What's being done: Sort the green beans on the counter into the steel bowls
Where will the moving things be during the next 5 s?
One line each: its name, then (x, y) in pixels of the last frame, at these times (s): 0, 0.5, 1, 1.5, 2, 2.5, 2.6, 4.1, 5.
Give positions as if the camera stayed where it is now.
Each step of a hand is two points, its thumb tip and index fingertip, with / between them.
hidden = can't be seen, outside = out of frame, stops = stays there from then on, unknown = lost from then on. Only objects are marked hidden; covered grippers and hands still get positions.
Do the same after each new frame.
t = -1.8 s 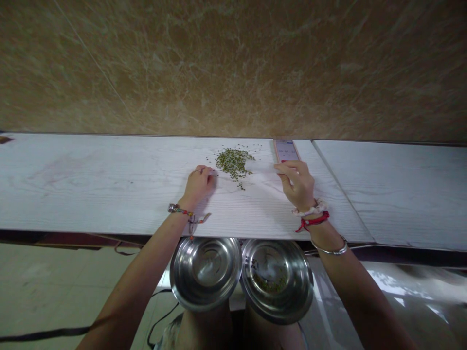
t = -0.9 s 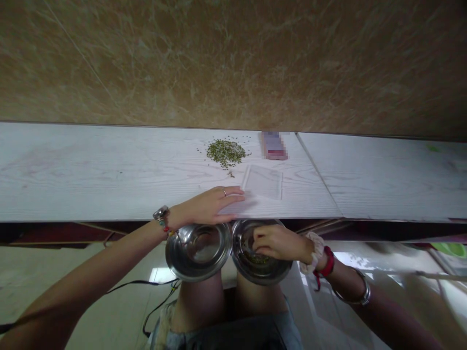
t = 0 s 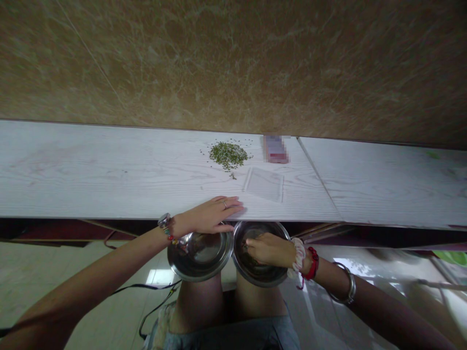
clear rectangular plastic lid: (264, 185) (264, 185) (264, 185) (264, 183) (261, 165) (249, 160) (250, 161) (248, 167) (252, 168)
left hand: (233, 230)/(244, 210) (224, 198)/(229, 187) (217, 174)/(220, 171) (212, 163)/(215, 164) (212, 165)/(216, 165) (208, 165)/(213, 163) (209, 166)/(214, 164) stops
right hand: (250, 252)/(250, 254) (246, 196)/(243, 197) (240, 175)/(237, 178) (265, 202)/(259, 196) (275, 166)/(262, 162) (265, 162)/(255, 154) (265, 163)/(255, 157) (263, 169)/(254, 173) (273, 167)/(265, 170)

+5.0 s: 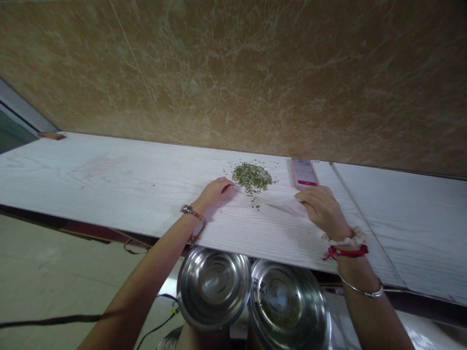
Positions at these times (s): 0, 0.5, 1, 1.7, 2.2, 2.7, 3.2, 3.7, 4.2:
clear rectangular plastic lid: (282, 204) (278, 205) (281, 204) (279, 203) (279, 203) (278, 201) (277, 201) (276, 203) (273, 205)
right hand: (303, 199)/(294, 201) (297, 201)/(289, 206) (298, 199)/(289, 203) (296, 200)/(287, 203) (294, 199)/(287, 201) (295, 198)/(287, 200) (292, 198)/(284, 200) (290, 200)/(282, 203) (290, 203)/(282, 206)

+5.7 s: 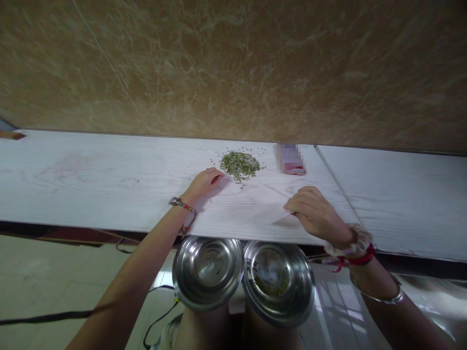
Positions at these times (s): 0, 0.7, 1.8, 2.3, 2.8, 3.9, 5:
clear rectangular plastic lid: (274, 213) (293, 245) (260, 183) (262, 182) (262, 182) (260, 182) (262, 185)
right hand: (292, 208)/(285, 213) (320, 242)/(307, 247) (277, 180)/(267, 181) (278, 180)/(268, 180) (278, 181)/(269, 182) (273, 180)/(266, 181) (278, 182)/(268, 183)

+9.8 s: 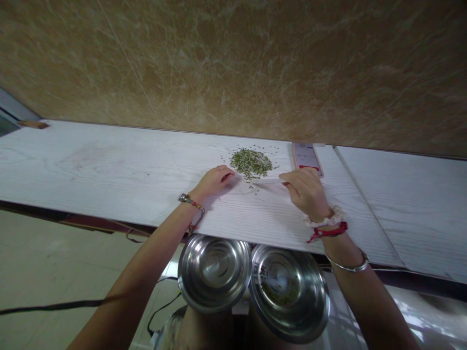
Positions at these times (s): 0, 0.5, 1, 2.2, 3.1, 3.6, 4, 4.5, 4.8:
clear rectangular plastic lid: (269, 182) (268, 186) (263, 189) (266, 191) (258, 200) (283, 198) (282, 195) (281, 229) (291, 254)
right hand: (284, 181)/(276, 182) (282, 184)/(275, 186) (279, 184)/(270, 189) (282, 186)/(275, 191) (272, 189)/(266, 195) (302, 187)/(292, 193) (298, 191)/(289, 189) (303, 226)/(292, 228) (322, 258)/(308, 261)

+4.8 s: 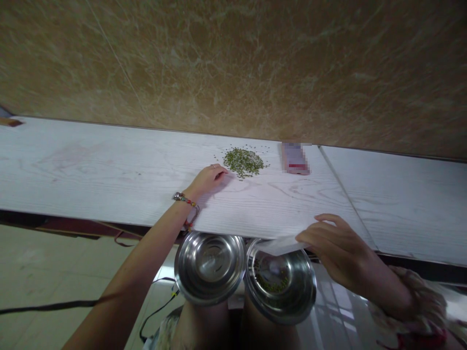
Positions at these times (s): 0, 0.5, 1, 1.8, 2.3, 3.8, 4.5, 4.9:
clear rectangular plastic lid: (282, 244) (285, 184) (262, 163) (265, 167) (260, 172) stops
right hand: (309, 245)/(297, 249) (305, 186)/(297, 182) (276, 163)/(267, 161) (280, 167)/(273, 165) (276, 170)/(268, 170) (276, 171)/(268, 170) stops

